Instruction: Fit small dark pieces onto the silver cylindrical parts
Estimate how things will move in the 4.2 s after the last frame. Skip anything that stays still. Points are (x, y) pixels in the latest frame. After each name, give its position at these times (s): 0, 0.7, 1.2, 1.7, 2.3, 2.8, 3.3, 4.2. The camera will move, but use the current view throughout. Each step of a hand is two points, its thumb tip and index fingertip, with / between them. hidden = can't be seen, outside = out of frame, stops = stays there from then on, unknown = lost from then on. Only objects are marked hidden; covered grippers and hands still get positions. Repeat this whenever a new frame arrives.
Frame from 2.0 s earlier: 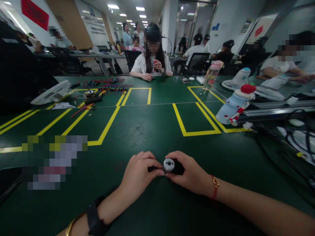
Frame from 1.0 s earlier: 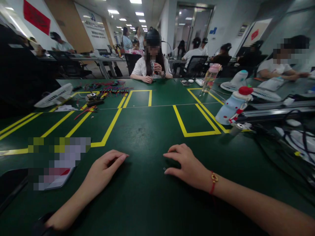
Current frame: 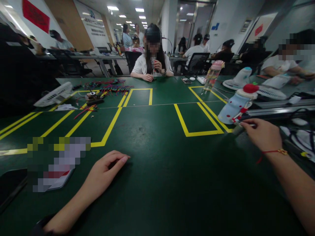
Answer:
silver cylindrical motor: (238, 129) (238, 129) (241, 127) (171, 166) (172, 168) (203, 134) (218, 132) (241, 128)
small dark ring: (241, 123) (242, 124) (214, 140) (172, 164) (171, 164) (169, 172) (169, 172) (245, 122)
left hand: (128, 159)/(130, 160) (128, 158)/(130, 159) (127, 160)/(129, 160) (129, 158)/(131, 159) (167, 162)/(171, 162) (163, 170)/(165, 162) (123, 153)/(124, 152) (125, 155)/(127, 155)
right hand: (242, 124)/(244, 123) (244, 124)/(245, 125) (237, 130)/(244, 124) (173, 178)/(169, 165) (173, 180)/(169, 164) (199, 139)/(203, 131) (222, 127)/(237, 118) (246, 124)/(246, 123)

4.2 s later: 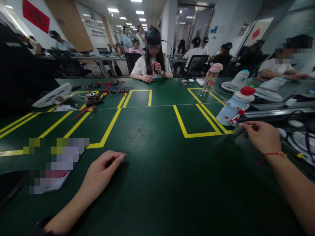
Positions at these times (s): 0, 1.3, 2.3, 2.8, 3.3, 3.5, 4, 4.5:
silver cylindrical motor: (239, 130) (239, 128) (170, 173) (172, 172) (183, 162) (219, 131) (235, 130) (235, 130)
small dark ring: (242, 124) hidden (170, 171) (173, 169) (169, 173) (167, 173) (167, 173) hidden
left hand: (124, 157)/(125, 156) (124, 158)/(126, 158) (137, 163)/(139, 158) (170, 170)/(176, 169) (169, 176)/(171, 171) (148, 163)/(151, 157) (122, 155)/(123, 154) (122, 156)/(124, 155)
right hand: (243, 126)/(244, 125) (236, 129)/(243, 125) (174, 187)/(169, 162) (172, 184)/(168, 164) (183, 167)/(181, 153) (213, 134)/(219, 127) (197, 143)/(202, 132) (225, 124)/(226, 123)

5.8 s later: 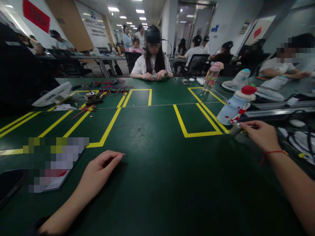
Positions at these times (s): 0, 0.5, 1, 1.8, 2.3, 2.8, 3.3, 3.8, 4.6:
silver cylindrical motor: (235, 130) (201, 137) (170, 169) (214, 131) (244, 129) stops
small dark ring: (239, 125) (211, 142) (171, 166) (164, 170) (164, 170) (211, 125) (243, 123) (243, 124) hidden
left hand: (123, 156)/(124, 156) (123, 156)/(124, 156) (151, 166)/(157, 160) (157, 166)/(157, 157) (125, 155)/(126, 154) (125, 156)/(127, 156) stops
right hand: (241, 125)/(243, 126) (202, 145)/(207, 134) (171, 181)/(171, 157) (207, 136)/(211, 129) (206, 135)/(212, 125) (212, 127)/(211, 127) (244, 122)/(245, 123) (243, 123)/(246, 124) (236, 128)/(244, 124)

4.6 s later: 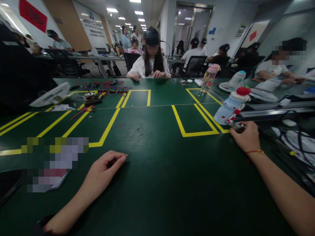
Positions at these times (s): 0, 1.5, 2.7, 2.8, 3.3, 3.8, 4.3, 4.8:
silver cylindrical motor: (238, 127) (176, 160) (228, 130) (231, 128) (231, 128) (231, 128) (230, 126) (167, 167)
small dark ring: hidden (164, 170) (216, 123) (232, 120) (234, 122) (233, 122) (209, 137) (167, 165)
left hand: (126, 157)/(127, 157) (165, 172)/(166, 168) (124, 153)/(125, 155) stops
right hand: (233, 128)/(240, 124) (175, 166)/(174, 154) (216, 124)/(216, 125) (232, 119)/(231, 121) (234, 122)/(235, 123) (233, 123)/(236, 123) (225, 126)/(232, 123) (170, 178)/(165, 167)

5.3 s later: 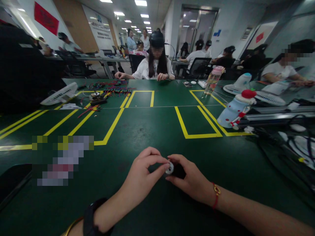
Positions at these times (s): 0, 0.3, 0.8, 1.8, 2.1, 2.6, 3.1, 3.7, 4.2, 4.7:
silver cylindrical motor: (169, 168) (174, 168) (229, 129) (232, 130) (232, 130) (232, 130) (232, 130) (182, 152) (170, 169) (171, 170)
small dark ring: (169, 164) (167, 170) (167, 171) (223, 133) (235, 125) (236, 124) (237, 124) (207, 144) (170, 167) (169, 163)
left hand: (169, 164)/(172, 165) (165, 170)/(167, 169) (162, 166)/(163, 161) (129, 154)/(131, 155) (129, 154)/(130, 155) (129, 154)/(130, 155) (129, 155)/(130, 156) (129, 155)/(131, 156) (158, 164)/(163, 158) (166, 165)/(170, 165)
right hand: (169, 180)/(167, 160) (174, 180)/(170, 164) (220, 131)/(228, 126) (226, 124)/(227, 125) (236, 125)/(236, 127) (236, 123)/(238, 126) (237, 125)/(240, 128) (187, 157)/(187, 147) (171, 182)/(171, 161) (170, 181)/(169, 160)

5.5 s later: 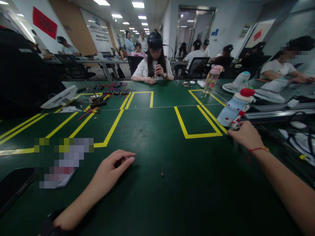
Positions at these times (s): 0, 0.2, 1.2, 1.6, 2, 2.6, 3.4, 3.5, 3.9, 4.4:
silver cylindrical motor: hidden hidden hidden hidden (244, 134) (244, 134) (244, 134) (244, 134) (246, 133) (162, 173)
small dark ring: (162, 174) (162, 174) hidden hidden hidden (247, 127) (245, 127) (248, 127) hidden hidden
left hand: (134, 159)/(136, 156) (130, 158)/(132, 157) (130, 159)/(132, 158) (130, 159)/(132, 158) (130, 159)/(132, 158) (131, 159)/(133, 159) (130, 159)/(133, 159) (131, 159)/(133, 159) (131, 159)/(133, 160) (152, 158)/(155, 159)
right hand: (227, 130)/(236, 125) (229, 129)/(243, 125) (224, 129)/(226, 131) (220, 128)/(221, 128) (244, 123)/(248, 122) (247, 126)/(249, 129) (246, 127)/(251, 128) (247, 127)/(253, 129) (244, 132)/(249, 129) (165, 186)/(160, 169)

